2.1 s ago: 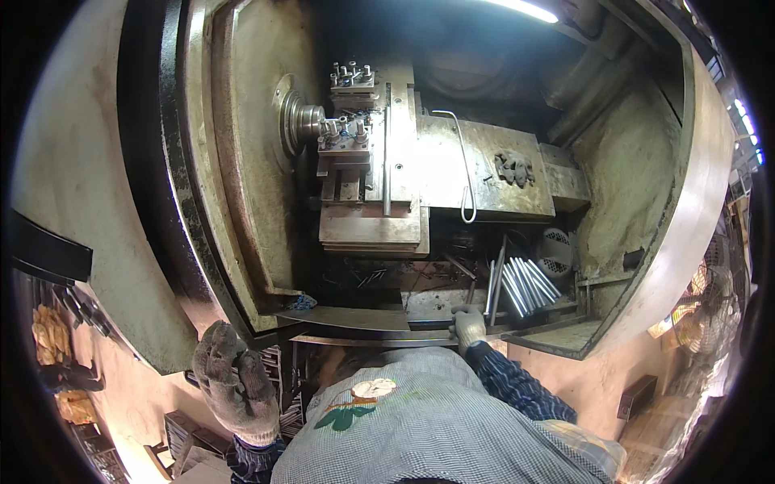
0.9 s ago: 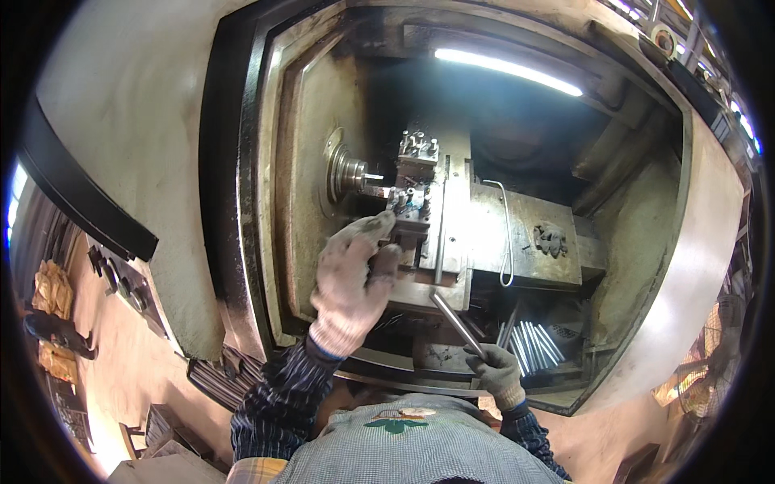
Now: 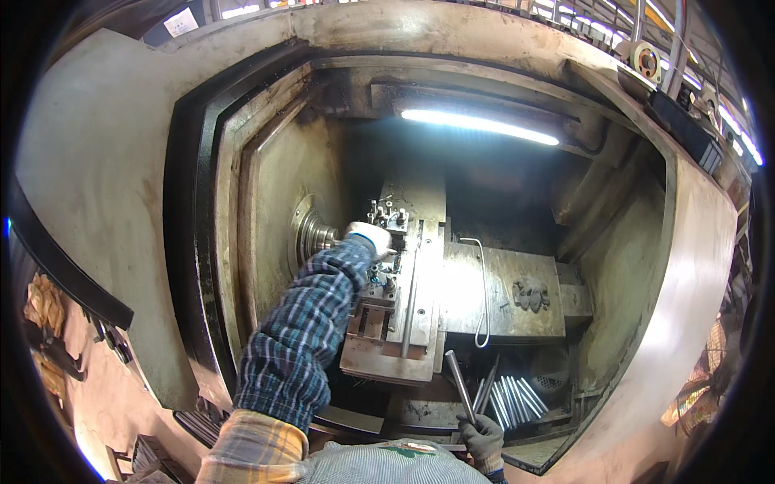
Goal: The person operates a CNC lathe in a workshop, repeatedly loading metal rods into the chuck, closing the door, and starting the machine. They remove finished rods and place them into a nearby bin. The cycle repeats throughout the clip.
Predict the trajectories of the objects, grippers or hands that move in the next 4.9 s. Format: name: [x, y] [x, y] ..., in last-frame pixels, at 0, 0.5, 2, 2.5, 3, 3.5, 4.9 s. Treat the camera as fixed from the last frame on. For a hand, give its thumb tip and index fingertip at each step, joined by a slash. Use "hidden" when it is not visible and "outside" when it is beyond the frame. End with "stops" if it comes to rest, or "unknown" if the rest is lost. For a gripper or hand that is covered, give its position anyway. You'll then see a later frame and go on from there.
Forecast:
steel rod: [461, 388] [456, 339] [352, 248] [343, 231] [339, 228] hidden hidden
steel rod: [439, 240] [502, 229] [126, 361] [143, 350] [157, 357] [233, 437] hidden
left hand: [384, 250]/[381, 246] [467, 253]/[475, 221] [139, 359]/[109, 338] [150, 359]/[123, 332] [171, 369]/[139, 345] [245, 437]/[224, 419] unknown
right hand: [464, 423]/[462, 418] [469, 372]/[460, 374] [347, 254]/[361, 239] [346, 263]/[348, 230] [340, 242]/[358, 232] [339, 269]/[344, 255] outside

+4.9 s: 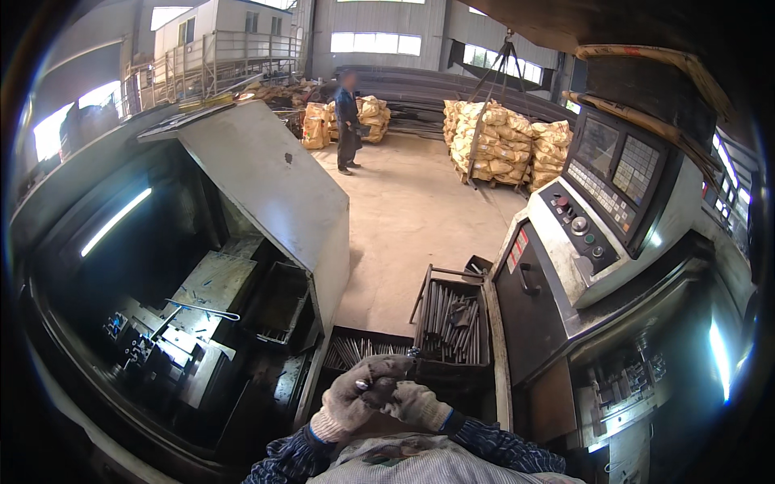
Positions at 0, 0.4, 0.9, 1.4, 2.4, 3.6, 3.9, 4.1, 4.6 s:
steel rod: [368, 388] [362, 384] [398, 326] [398, 302] [338, 309] [334, 303] [357, 300] [353, 300] [339, 312]
left hand: [386, 380]/[399, 367] [366, 381]/[368, 361] [354, 327]/[338, 311] [347, 311]/[342, 299] [284, 329]/[281, 320] [265, 325]/[256, 321] [263, 325]/[256, 321] [261, 324]/[252, 319] [184, 298]/[174, 289]
right hand: [380, 401]/[372, 395] [384, 378]/[372, 380] [410, 345]/[414, 345] [403, 325]/[410, 334] [363, 330]/[357, 335] [358, 324]/[360, 329] [368, 326]/[374, 331] [366, 325]/[374, 331] [355, 332]/[364, 339]

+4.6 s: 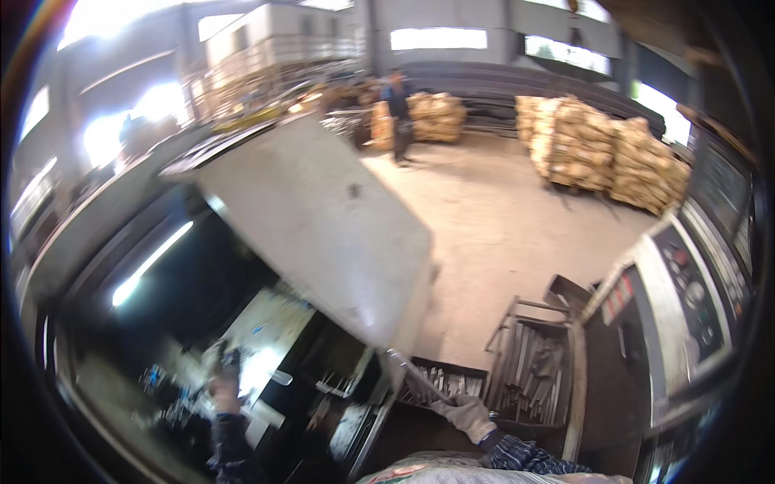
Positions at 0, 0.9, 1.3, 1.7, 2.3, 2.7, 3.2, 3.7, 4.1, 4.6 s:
steel rod: [420, 378] [441, 379] [447, 381] [441, 381] [445, 382] [457, 387] [448, 386] [307, 386] [187, 375] [191, 395]
steel rod: hidden hidden hidden hidden hidden hidden [241, 281] [146, 483] hidden hidden
left hand: [237, 352]/[226, 341] [128, 389]/[126, 379] [126, 397]/[127, 394] [151, 405]/[144, 401] [177, 407]/[171, 408] [201, 377]/[198, 378] [242, 293]/[238, 280] [152, 472]/[153, 453] unknown
right hand: [435, 405]/[443, 408] [450, 406]/[458, 413] [470, 413]/[463, 410] [463, 410]/[460, 410] [454, 410]/[465, 414] [463, 416]/[474, 423] [463, 409]/[472, 409] [343, 383]/[333, 383] [208, 370]/[218, 361] [202, 385]/[208, 375]

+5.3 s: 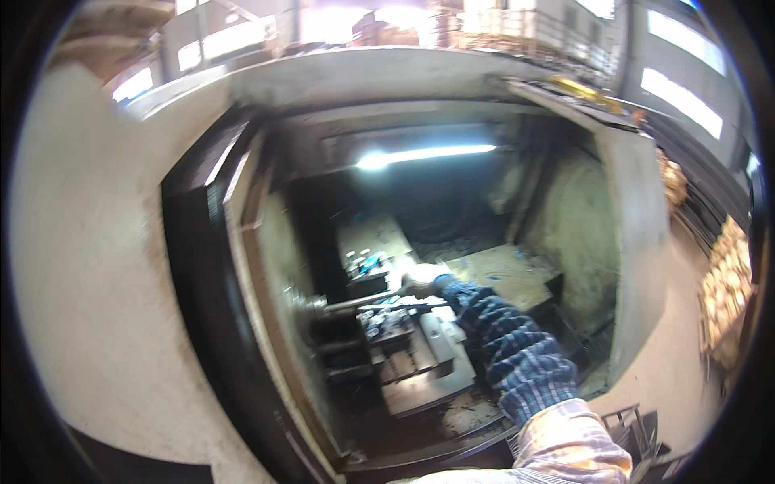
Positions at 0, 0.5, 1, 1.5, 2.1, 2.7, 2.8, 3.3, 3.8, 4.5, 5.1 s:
steel rod: [363, 300] [325, 308] [323, 305] hidden hidden hidden hidden hidden hidden hidden hidden
steel rod: hidden hidden hidden hidden [593, 465] hidden hidden hidden [576, 442] hidden hidden
left hand: [181, 475]/[158, 450] [212, 436]/[192, 407] [239, 440]/[221, 406] [432, 458]/[417, 417] [601, 469]/[602, 465] [537, 479]/[541, 476] [542, 478]/[546, 477] [559, 441]/[562, 433] [580, 452]/[580, 441] unknown
right hand: [396, 295]/[408, 291] [334, 330]/[337, 314] [334, 319]/[332, 280] [504, 450]/[505, 426] outside unknown

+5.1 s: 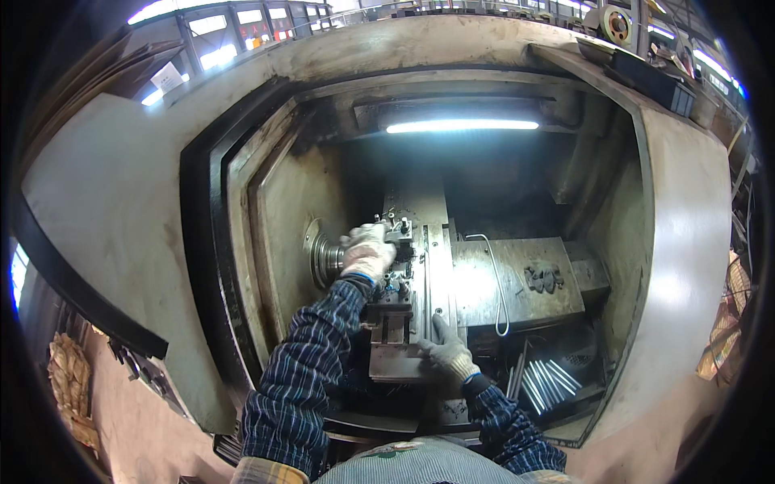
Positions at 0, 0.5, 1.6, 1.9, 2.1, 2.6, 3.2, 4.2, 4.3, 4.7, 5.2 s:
steel rod: hidden hidden [149, 411] [155, 365] [163, 369] [158, 361] [192, 381] outside outside outside outside
steel rod: [429, 284] [478, 317] [401, 255] [396, 248] [398, 247] [364, 247] [365, 275] hidden hidden hidden hidden
left hand: [406, 239]/[396, 228] [402, 260]/[405, 260] [159, 403]/[143, 386] [166, 367]/[145, 348] [170, 370]/[146, 349] [169, 365]/[148, 347] [207, 388]/[182, 367] outside outside unknown
right hand: [429, 335]/[447, 318] [475, 355]/[474, 346] [418, 257]/[426, 257] [424, 254]/[431, 246] [423, 251]/[435, 248] [361, 258]/[376, 252] [373, 285]/[378, 261] outside outside outside outside

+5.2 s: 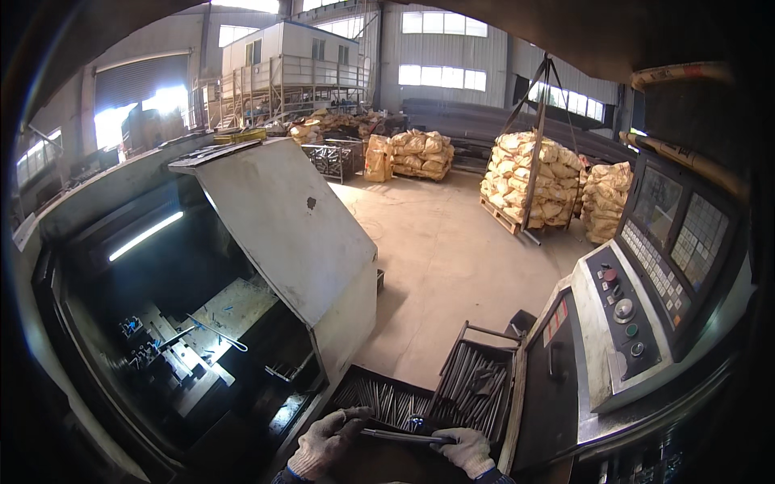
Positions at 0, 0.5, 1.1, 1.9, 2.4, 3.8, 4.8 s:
steel rod: [407, 437] [392, 437] [306, 438] [279, 408] [296, 399] [316, 391] [307, 390]
left hand: [360, 423]/[366, 413] [339, 437]/[345, 425] [233, 436]/[240, 426] [194, 400]/[198, 390] [212, 380]/[218, 371] [238, 351]/[234, 346] [201, 369]/[200, 369]
right hand: [431, 446]/[435, 435] [421, 447]/[423, 440] [352, 447]/[348, 442] [313, 420]/[306, 411] [325, 412]/[323, 404] [340, 404]/[343, 395] [334, 396]/[329, 398]

